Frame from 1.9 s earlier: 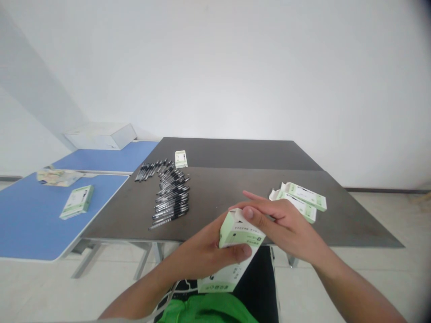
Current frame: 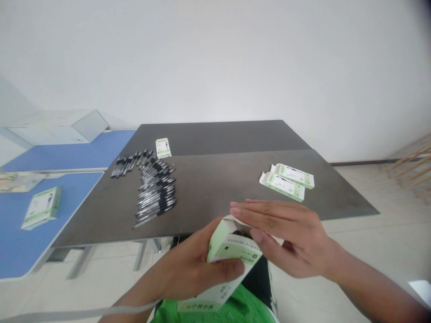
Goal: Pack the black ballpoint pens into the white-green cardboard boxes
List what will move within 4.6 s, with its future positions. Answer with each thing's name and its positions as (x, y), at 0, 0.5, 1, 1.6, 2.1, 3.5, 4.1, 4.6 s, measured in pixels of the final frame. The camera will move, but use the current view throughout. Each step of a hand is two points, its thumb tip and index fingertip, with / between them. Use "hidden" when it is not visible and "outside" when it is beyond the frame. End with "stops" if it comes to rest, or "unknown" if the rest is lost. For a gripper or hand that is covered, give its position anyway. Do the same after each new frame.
white-green cardboard pen box: (222, 267) (223, 263) (223, 267) (228, 273) (227, 311) (227, 317) (221, 289) (191, 200)
left hand: (251, 266)/(247, 227) (251, 259)/(246, 221) (248, 265)/(246, 235) (251, 280)/(251, 251) (252, 299)/(248, 288) (244, 313)/(232, 280) (234, 299)/(223, 268) (190, 177)/(200, 178)
right hand: (255, 232)/(229, 213) (237, 232)/(223, 216) (244, 238)/(224, 221) (244, 263)/(229, 234) (239, 280)/(215, 253) (244, 306)/(228, 279) (243, 298)/(240, 259) (206, 209)/(204, 202)

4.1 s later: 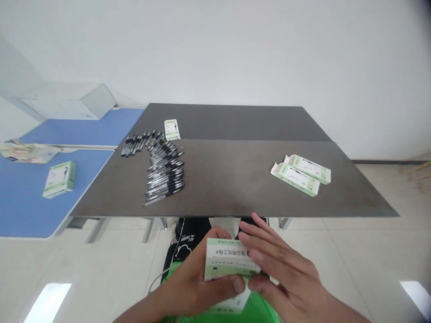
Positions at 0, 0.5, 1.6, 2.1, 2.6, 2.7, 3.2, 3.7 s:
white-green cardboard pen box: (229, 271) (206, 184) (30, 182) (51, 178) (55, 175) (31, 179) stops
left hand: (245, 284)/(234, 253) (203, 159)/(212, 162) (32, 178)/(35, 181) (51, 180)/(43, 182) (45, 173)/(26, 171) (65, 155)/(51, 149) (192, 150)/(188, 150) (156, 177)/(156, 171)
right hand: (254, 284)/(259, 249) (217, 193)/(214, 187) unknown

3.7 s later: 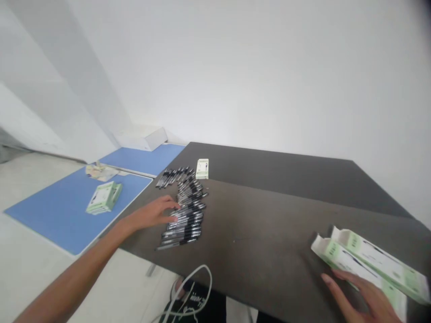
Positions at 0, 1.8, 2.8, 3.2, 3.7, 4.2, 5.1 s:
white-green cardboard pen box: (360, 274) (343, 266) (106, 248) (64, 259) (77, 266) (103, 269) (194, 270)
black ballpoint pen: hidden hidden (182, 244) (182, 244) (183, 244) (192, 230) outside
right hand: (325, 283)/(328, 273) (344, 279)/(354, 264) (198, 239)/(196, 232) (187, 245)/(189, 233) (188, 248)/(189, 240) (194, 242)/(197, 240) outside

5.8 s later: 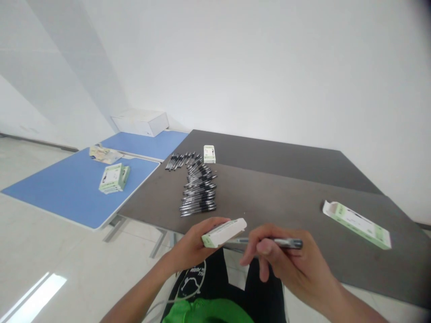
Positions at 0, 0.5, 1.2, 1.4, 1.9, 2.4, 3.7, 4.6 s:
white-green cardboard pen box: (224, 234) (215, 228) (147, 219) (146, 217) (194, 219) (220, 224) (167, 225) (164, 225)
black ballpoint pen: hidden (196, 213) (196, 213) (199, 219) (250, 222) (269, 227) hidden hidden
black ballpoint pen: hidden hidden hidden hidden hidden hidden (198, 209) (210, 208)
left hand: (222, 244)/(229, 222) (222, 238)/(226, 223) (162, 219)/(165, 206) (162, 216)/(165, 206) (203, 226)/(206, 212) (223, 233)/(228, 216) (181, 225)/(184, 216) (176, 227)/(181, 215)
right hand: (254, 244)/(245, 255) (228, 229)/(238, 192) (202, 219)/(201, 214) (202, 220)/(204, 220) (239, 210)/(236, 213) (275, 247)/(247, 240) (206, 216)/(205, 212) (213, 211)/(213, 212)

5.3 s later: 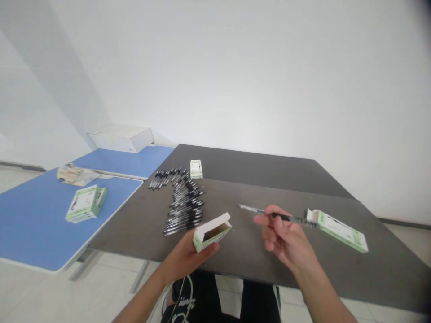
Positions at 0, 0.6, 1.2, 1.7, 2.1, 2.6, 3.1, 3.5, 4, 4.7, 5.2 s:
white-green cardboard pen box: (212, 233) (222, 252) (215, 251) (137, 257) (109, 261) (183, 243) (217, 242) (222, 251) (209, 243) (125, 251) (170, 244)
black ballpoint pen: (276, 215) (247, 240) hidden hidden hidden hidden hidden hidden hidden hidden hidden
black ballpoint pen: hidden hidden (183, 229) (183, 229) (185, 236) (233, 231) (276, 234) (255, 244) hidden hidden hidden
black ballpoint pen: hidden hidden hidden hidden hidden hidden hidden hidden (185, 225) (183, 229) (212, 207)
left hand: (219, 245)/(221, 230) (230, 261)/(234, 240) (226, 259)/(228, 240) (158, 251)/(159, 238) (134, 250)/(135, 239) (191, 250)/(195, 235) (222, 250)/(225, 231) (231, 261)/(234, 239) (220, 253)/(221, 239) (146, 243)/(148, 232) (180, 248)/(185, 235)
right hand: (280, 219)/(260, 212) (236, 251)/(232, 262) (251, 263)/(251, 226) (194, 244)/(189, 235) (191, 237)/(192, 237) (229, 222)/(223, 224) (273, 233)/(258, 244) (238, 251)/(231, 258) (251, 242)/(243, 219) (190, 232)/(191, 227) (221, 217)/(219, 211)

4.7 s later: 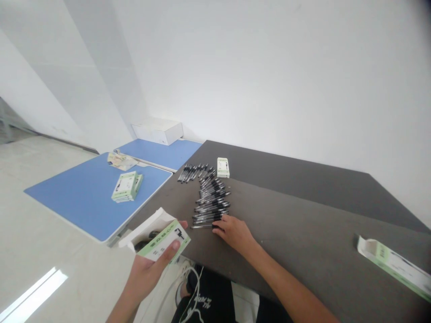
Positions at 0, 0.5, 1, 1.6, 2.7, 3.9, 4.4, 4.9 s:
white-green cardboard pen box: (160, 240) (200, 241) (235, 248) (245, 261) (174, 250) (223, 258) (229, 259) (197, 242)
black ballpoint pen: (208, 226) (252, 215) outside (288, 267) hidden hidden hidden hidden
black ballpoint pen: hidden hidden hidden hidden (211, 221) (282, 275) hidden hidden
left hand: (179, 237)/(179, 225) (211, 250)/(214, 235) (244, 262)/(245, 243) (256, 277)/(260, 252) (194, 243)/(193, 230) (226, 262)/(232, 241) (240, 270)/(244, 255) (214, 246)/(214, 234)
right hand: (214, 230)/(215, 225) (259, 227)/(253, 218) outside/(324, 310) (277, 271)/(258, 250) (228, 231)/(224, 224) (277, 275)/(270, 273) (244, 250)/(247, 252) (247, 227)/(246, 229)

